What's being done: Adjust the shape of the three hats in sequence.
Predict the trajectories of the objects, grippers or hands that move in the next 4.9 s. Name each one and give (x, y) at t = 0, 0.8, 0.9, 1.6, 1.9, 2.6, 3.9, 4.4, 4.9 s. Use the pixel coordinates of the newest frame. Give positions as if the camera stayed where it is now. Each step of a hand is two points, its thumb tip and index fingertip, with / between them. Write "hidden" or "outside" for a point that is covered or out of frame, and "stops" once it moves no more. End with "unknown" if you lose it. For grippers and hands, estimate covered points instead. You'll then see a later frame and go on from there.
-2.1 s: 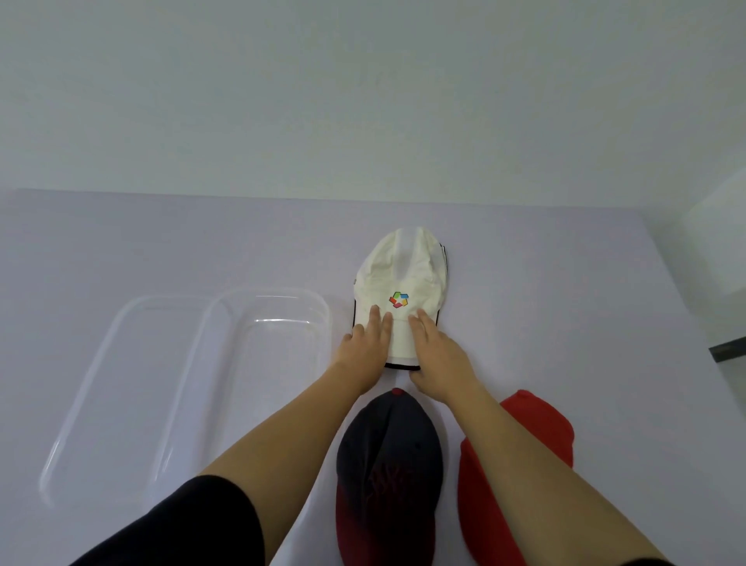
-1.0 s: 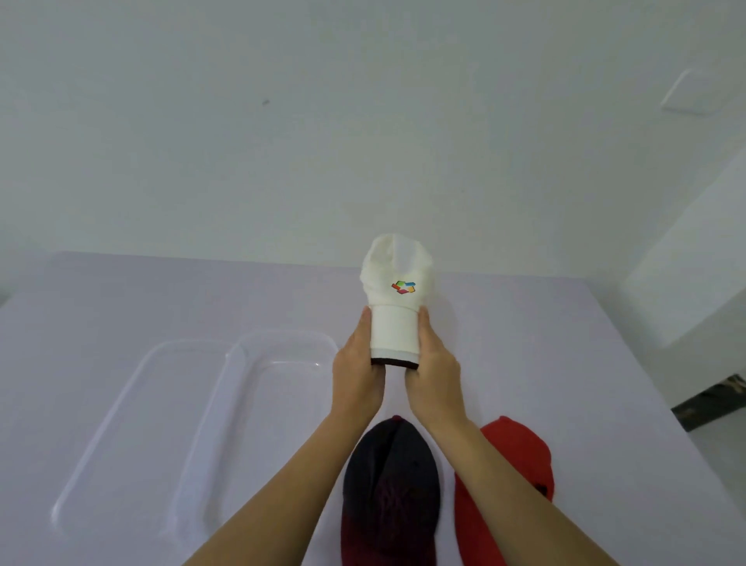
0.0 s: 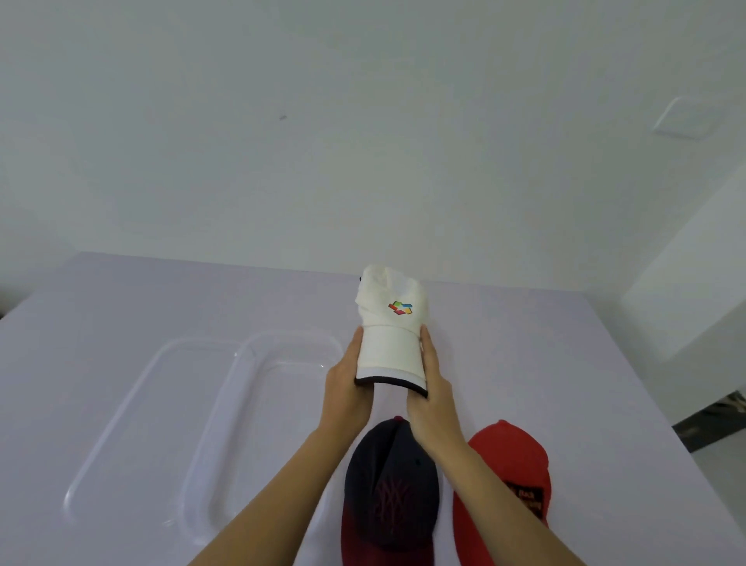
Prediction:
white cap with colorful logo: (393, 324) (402, 346) (407, 346) (378, 364) (385, 390) (409, 381) (405, 397) (403, 411) (395, 417)
left hand: (372, 356)/(381, 326) (390, 393)/(377, 335) (373, 404)/(375, 337) (369, 287)/(370, 311) (392, 306)/(381, 331) (402, 338)/(388, 335) (392, 341)/(388, 351) (402, 363)/(388, 373) (400, 347)/(369, 374)
right hand: (405, 377)/(423, 325) (408, 395)/(425, 339) (415, 396)/(433, 340) (426, 417)/(419, 353) (440, 355)/(434, 328) (456, 338)/(435, 339) (439, 379)/(428, 376) (428, 383)/(425, 382) (415, 388)/(416, 381)

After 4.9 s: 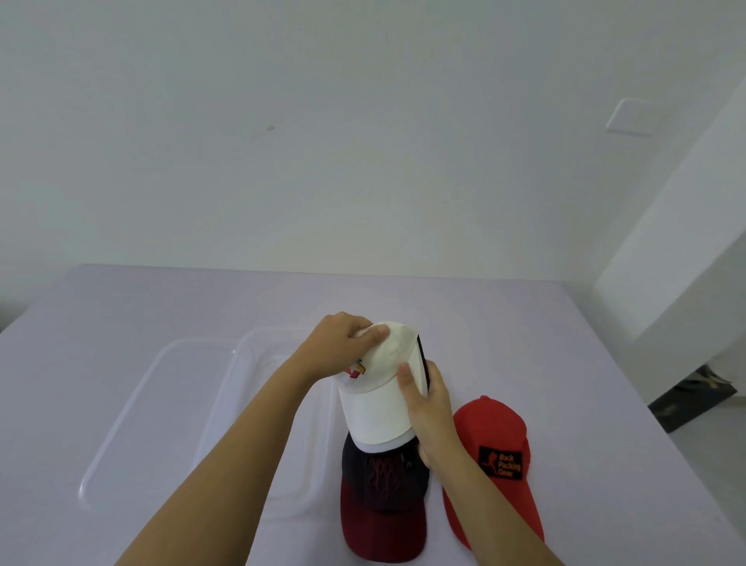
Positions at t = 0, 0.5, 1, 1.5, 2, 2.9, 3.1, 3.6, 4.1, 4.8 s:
white cap with colorful logo: (382, 387) (383, 383) (378, 385) (397, 354) (395, 350) (369, 382) (373, 380) (369, 386) (366, 391) (411, 352)
left hand: (384, 326)/(358, 351) (374, 322)/(367, 338) (387, 310)/(378, 325) (369, 322)/(359, 329) (365, 350)/(357, 315) (369, 327)/(364, 343) (377, 335)/(378, 318) (380, 340)/(375, 342) (385, 329)/(376, 344) (382, 363)/(372, 375)
right hand: (399, 361)/(400, 357) (398, 358)/(397, 357) (395, 356)/(393, 354) (436, 348)/(405, 345) (436, 340)/(401, 339) (406, 356)/(389, 365) (411, 358)/(393, 364) (407, 361)/(392, 365) (401, 361)/(390, 365) (448, 345)/(424, 347)

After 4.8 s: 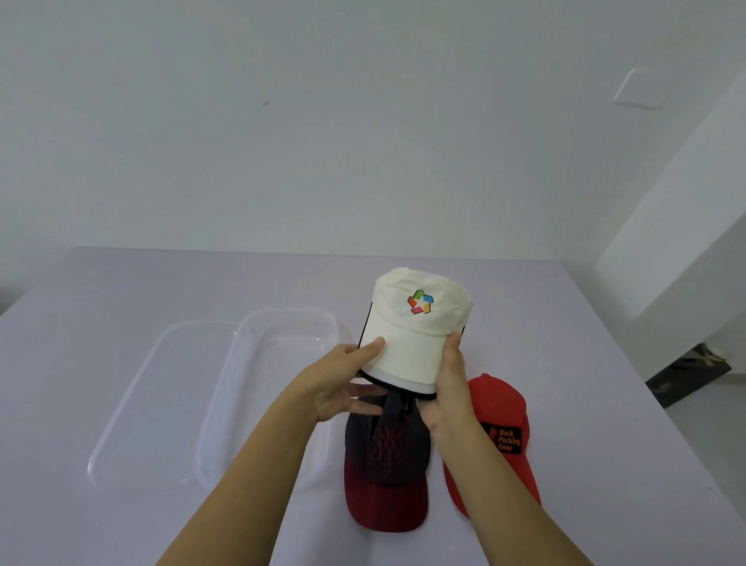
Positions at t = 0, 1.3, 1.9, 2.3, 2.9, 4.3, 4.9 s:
white cap with colorful logo: (414, 330) (393, 324) (394, 324) (395, 326) (394, 333) stops
left hand: (384, 341)/(374, 353) (388, 348)/(382, 349) (374, 328)/(361, 317) (377, 310)/(377, 299) (365, 300)/(367, 281) (463, 386)/(465, 402) (460, 381)/(444, 380)
right hand: (450, 323)/(426, 326) (405, 349)/(415, 343) (421, 333)/(431, 319) (407, 309)/(405, 295) (424, 301)/(429, 291) (522, 397)/(511, 419) (536, 386)/(535, 395)

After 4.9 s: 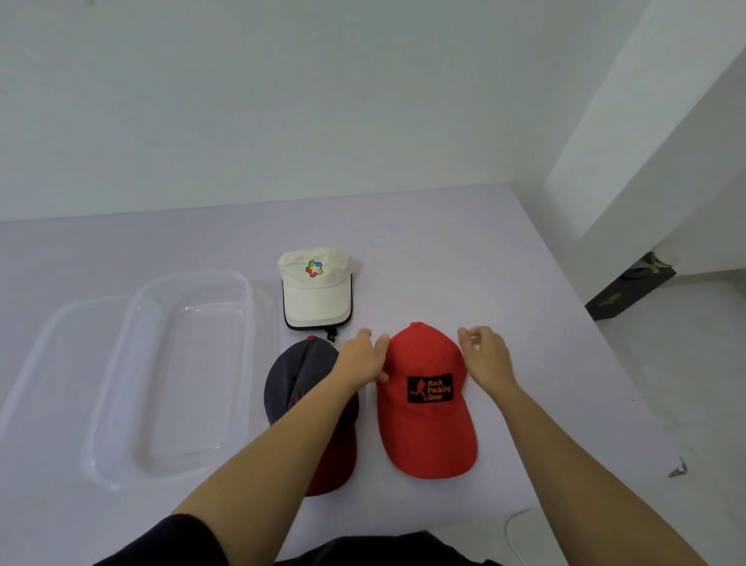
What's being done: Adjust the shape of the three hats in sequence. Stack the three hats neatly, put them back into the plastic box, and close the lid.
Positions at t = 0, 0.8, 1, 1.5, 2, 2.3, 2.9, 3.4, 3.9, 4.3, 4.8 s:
dark gray cap with maroon brim: (303, 405) (313, 421) (313, 420) (314, 418) (317, 424) (318, 423) (316, 414) (265, 360) (154, 365) (186, 394) (186, 394)
left hand: (379, 331)/(367, 330) (285, 362)/(289, 375) (278, 363)/(286, 376) (306, 361)/(305, 379) (297, 362)/(303, 381) (294, 356)/(305, 374) (292, 353)/(302, 372) (240, 303)/(241, 323) (143, 318)/(141, 333) (177, 345)/(177, 357) (170, 307)/(148, 310)
right hand: (461, 325)/(463, 333) (333, 362)/(333, 372) (339, 358)/(336, 370) (316, 357)/(319, 359) (325, 357)/(325, 355) (326, 352)/(324, 350) (311, 359)/(318, 351) (283, 282)/(276, 287) (225, 388)/(257, 369) (233, 395)/(249, 371) (236, 360)/(265, 339)

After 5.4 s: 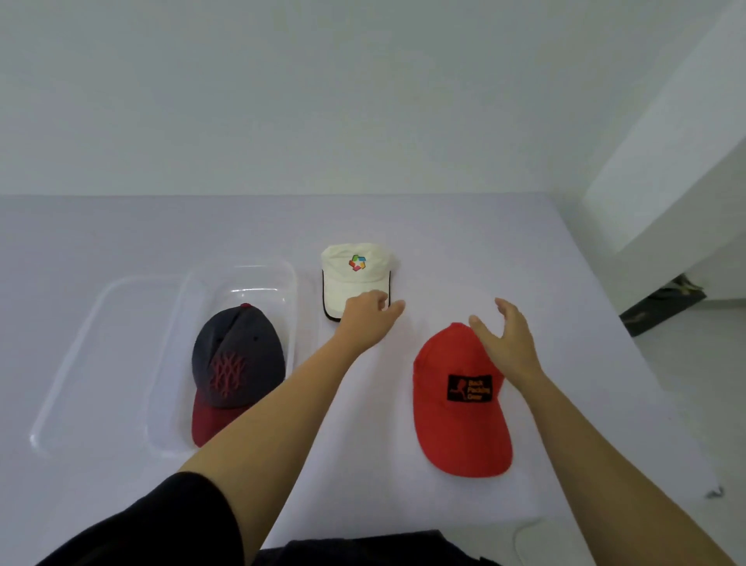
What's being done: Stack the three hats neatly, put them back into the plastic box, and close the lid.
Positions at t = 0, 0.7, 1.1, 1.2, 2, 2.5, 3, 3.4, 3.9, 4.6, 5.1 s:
dark gray cap with maroon brim: (234, 371) (234, 371) (234, 371) (234, 371) (234, 371) (234, 371) (211, 376) (220, 376) (221, 374) (229, 375) (236, 377)
red cap with black patch: (462, 399) (467, 411) (469, 406) (468, 404) (246, 261) (169, 233) (212, 273) (235, 297) (233, 291) (221, 298) (240, 293)
left hand: (408, 306)/(394, 320) (465, 385)/(456, 364) (460, 386)/(458, 376) (459, 381)/(457, 373) (222, 247)/(226, 242) (157, 227)/(167, 221) (211, 270)/(210, 272) (220, 324)/(236, 322) (219, 287)/(222, 278) (226, 322)/(219, 292) (252, 260)/(245, 230)
right hand: (472, 323)/(497, 304) (475, 391)/(465, 367) (475, 391)/(458, 337) (472, 387)/(457, 335) (296, 337)/(295, 311) (217, 377)/(271, 304) (198, 394)/(234, 305) (200, 379)/(248, 301) (206, 372)/(260, 289) (228, 358)/(260, 290) (271, 288)/(310, 247)

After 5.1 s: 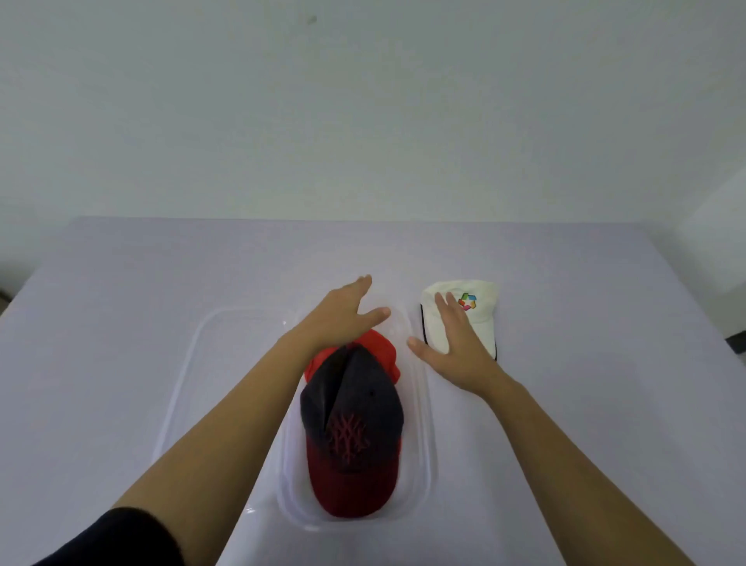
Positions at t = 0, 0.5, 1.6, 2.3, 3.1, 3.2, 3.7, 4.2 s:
white cap with colorful logo: (466, 319) (466, 319) (431, 265) (341, 260) (360, 316) (358, 315) (364, 321) (369, 327)
red cap with black patch: (371, 349) (371, 349) (371, 349) (371, 349) (348, 353) (357, 352) stops
left hand: (388, 308)/(369, 271) (459, 299)/(435, 270) (420, 244)/(402, 227) (326, 251)/(294, 229) (349, 321)/(330, 303) (348, 321)/(329, 306) (357, 318)/(344, 309) (351, 323)/(340, 308)
right hand: (408, 338)/(439, 292) (464, 336)/(497, 299) (447, 291)/(439, 266) (353, 406)/(377, 335) (361, 399)/(379, 332) (392, 347)/(403, 311) (405, 312)/(413, 308) (398, 320)/(411, 320)

